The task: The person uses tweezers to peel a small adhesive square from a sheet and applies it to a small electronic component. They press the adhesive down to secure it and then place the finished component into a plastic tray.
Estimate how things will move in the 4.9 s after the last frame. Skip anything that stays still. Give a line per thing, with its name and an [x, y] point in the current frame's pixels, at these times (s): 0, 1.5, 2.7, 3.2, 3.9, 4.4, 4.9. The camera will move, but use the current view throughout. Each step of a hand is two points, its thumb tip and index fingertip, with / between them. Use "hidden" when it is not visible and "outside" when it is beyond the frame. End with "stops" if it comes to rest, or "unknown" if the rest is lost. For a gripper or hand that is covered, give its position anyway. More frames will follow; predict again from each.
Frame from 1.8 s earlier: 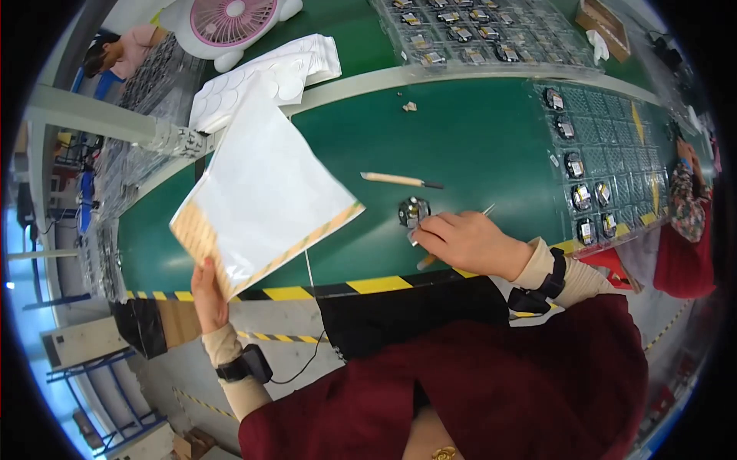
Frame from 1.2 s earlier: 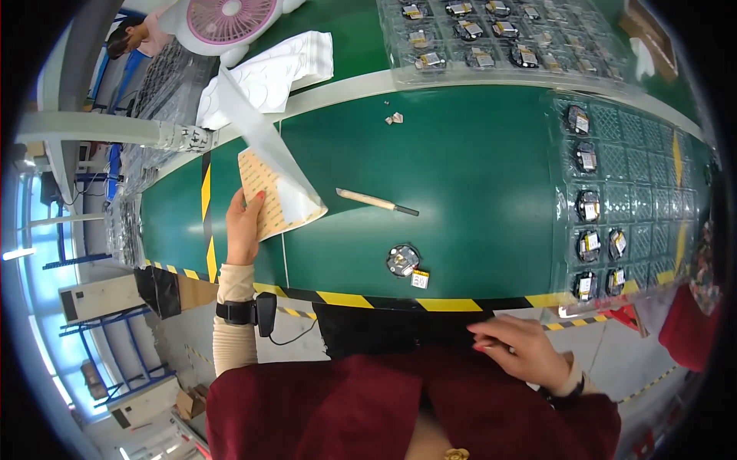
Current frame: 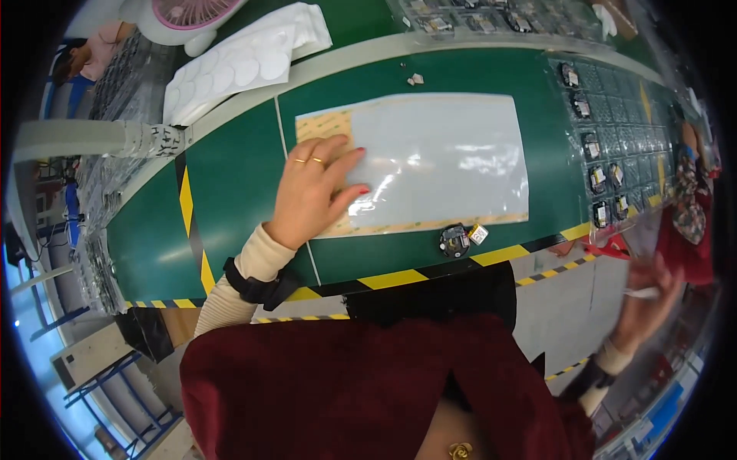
glossy sheet of adhesive squares: [415, 164] [385, 210] [447, 177] [440, 187] stops
metal tweezers: [640, 293] hidden [484, 293] [471, 194] [455, 179] [480, 108] [463, 113]
wooden stick tool with dark tip: hidden [494, 102] [535, 119] stops
round black electronic component with battery: [455, 240] [455, 240] [459, 254] [424, 171] [426, 168] [432, 169] [374, 146]
small tan adhesive square: hidden hidden hidden hidden [389, 185] [411, 115] [394, 139]
left hand: [361, 188]/[358, 152] [305, 234]/[307, 200] [379, 199]/[376, 167] [369, 195]/[372, 176] [376, 194]/[377, 178] [425, 173]/[410, 150] [377, 126]/[393, 125]
right hand: [681, 273]/[665, 284] [518, 121]/[518, 121] [479, 278]/[472, 266] [462, 174]/[449, 179] [454, 172]/[440, 167] [493, 94]/[480, 86] [475, 96]/[467, 81]

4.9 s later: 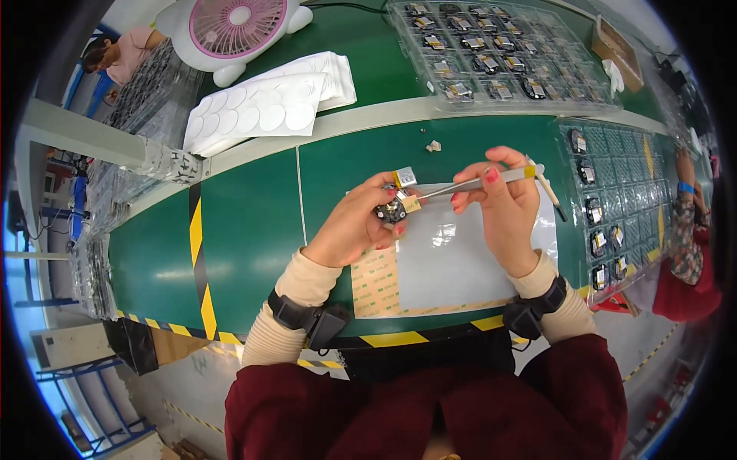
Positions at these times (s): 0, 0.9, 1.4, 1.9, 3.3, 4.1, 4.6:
metal tweezers: [478, 183] [460, 208] [452, 215] [454, 213] [450, 200] [448, 212] [458, 232]
small tan adhesive square: [411, 204] [398, 205] [391, 206] [391, 205] [397, 210] [396, 217] [395, 225]
left hand: [395, 189]/[410, 188] [394, 203]/[406, 182] [387, 193]/[405, 184] [380, 185]/[405, 185] [382, 177]/[409, 190] [379, 172]/[410, 198] [380, 174]/[415, 211]
right hand: [491, 168]/[484, 151] [461, 204]/[456, 194] [446, 219]/[446, 211] [446, 213]/[439, 205] [453, 187]/[433, 193] [446, 200]/[426, 210] [439, 229]/[435, 227]

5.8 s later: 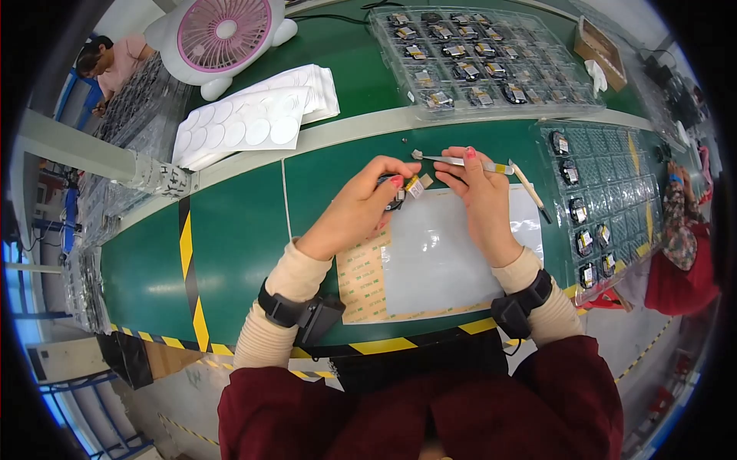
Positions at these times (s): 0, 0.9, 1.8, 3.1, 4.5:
metal tweezers: [466, 163] [430, 208] [415, 211] [424, 248] [447, 199]
round black electronic component with battery: [393, 192] [391, 213] [396, 219] [393, 208] [409, 210]
left hand: [392, 183]/[404, 177] [385, 207]/[402, 189] [387, 209]/[402, 196] [383, 202]/[391, 186] [392, 208]/[413, 184]
right hand: [472, 149]/[448, 151] [424, 211]/[408, 182] [426, 213]/[412, 192] [417, 222]/[410, 210] [413, 216]/[415, 200]

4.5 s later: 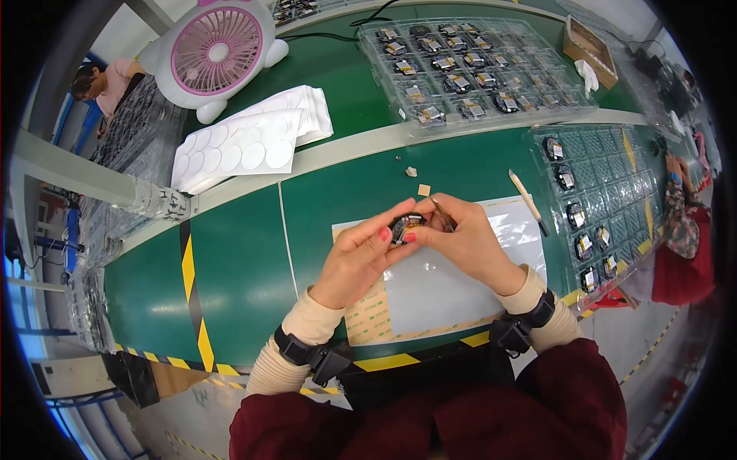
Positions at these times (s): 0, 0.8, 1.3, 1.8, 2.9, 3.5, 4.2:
metal tweezers: [443, 216] hidden hidden [513, 80] [397, 217] [431, 151] [437, 167]
round black electronic component with battery: [407, 229] [487, 98] [507, 65] hidden hidden hidden hidden
round black electronic component with battery: [506, 101] [506, 101] [506, 101] [509, 101] [378, 222] stops
left hand: [389, 228]/[410, 203] [375, 228]/[389, 213] [378, 234]/[395, 224] [381, 235]/[397, 225] [383, 228]/[393, 212] stops
right hand: [410, 234]/[413, 219] [486, 103]/[497, 84] [505, 67]/[508, 66] [508, 88]/[512, 85] [406, 213]/[399, 207] [426, 166]/[425, 162] [437, 177]/[442, 171]

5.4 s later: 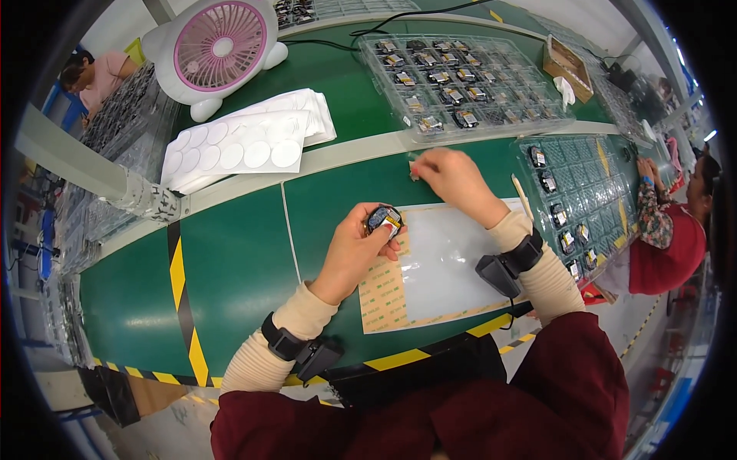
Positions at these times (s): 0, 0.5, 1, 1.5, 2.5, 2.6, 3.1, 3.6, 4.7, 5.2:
metal tweezers: hidden [436, 179] [417, 216] [422, 210] [421, 212] [422, 215] [420, 213] [416, 213] [414, 216] [410, 220]
left hand: [390, 225]/[393, 213] [395, 232]/[396, 220] [396, 235]/[397, 234] [388, 229]/[395, 228] [389, 227]/[394, 222] [388, 227]/[394, 222] [393, 237]/[395, 234] [390, 234]/[394, 234] [389, 234]/[392, 234] [390, 239]/[392, 240]
right hand: [420, 172]/[422, 169] [426, 181]/[425, 175] [413, 219]/[411, 212] [409, 214]/[412, 212] [408, 214]/[408, 212] [408, 213]/[408, 212] [408, 220]/[413, 219] [409, 218]/[416, 213] [411, 220]/[419, 216] [409, 226]/[415, 224]

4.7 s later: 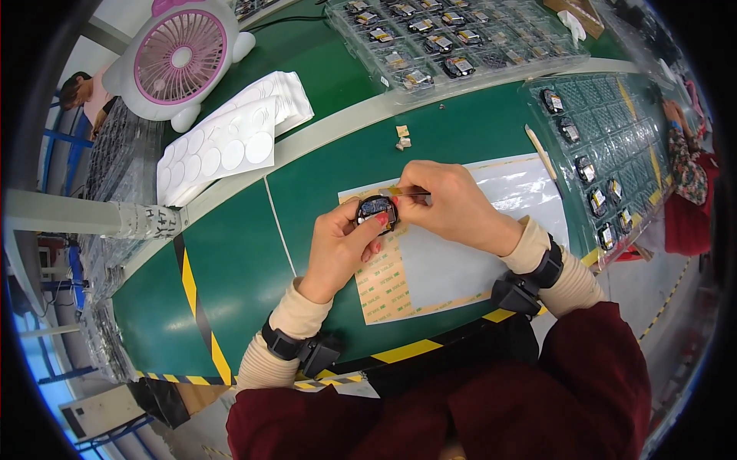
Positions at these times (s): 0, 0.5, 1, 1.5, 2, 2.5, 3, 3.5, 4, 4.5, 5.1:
metal tweezers: [407, 193] [403, 198] [406, 197] [409, 195] [412, 194] [407, 196] [414, 194] [405, 209] [412, 193] [466, 171] [414, 218]
round black electronic component with battery: [377, 214] [377, 219] [359, 231] [359, 228] [374, 220] [377, 222] [373, 221] [377, 227] [377, 226] [363, 220] [372, 218]
left hand: [380, 217]/[386, 216] [383, 222]/[386, 222] [377, 230]/[374, 238] [374, 226]/[374, 230] [379, 224]/[383, 222] [382, 227]/[388, 221] [378, 222]/[385, 223] [386, 230]/[388, 232] [383, 229]/[386, 230] [364, 222]/[375, 220] [381, 223]/[387, 219]
right hand: [403, 199]/[412, 192] [403, 205]/[410, 202] [393, 219]/[398, 214] [392, 214]/[400, 209] [399, 206]/[408, 204] [404, 206]/[416, 205] [401, 206]/[404, 207] [405, 213]/[413, 211] [405, 201]/[417, 198] [452, 129]/[424, 161] [406, 212]/[397, 202]

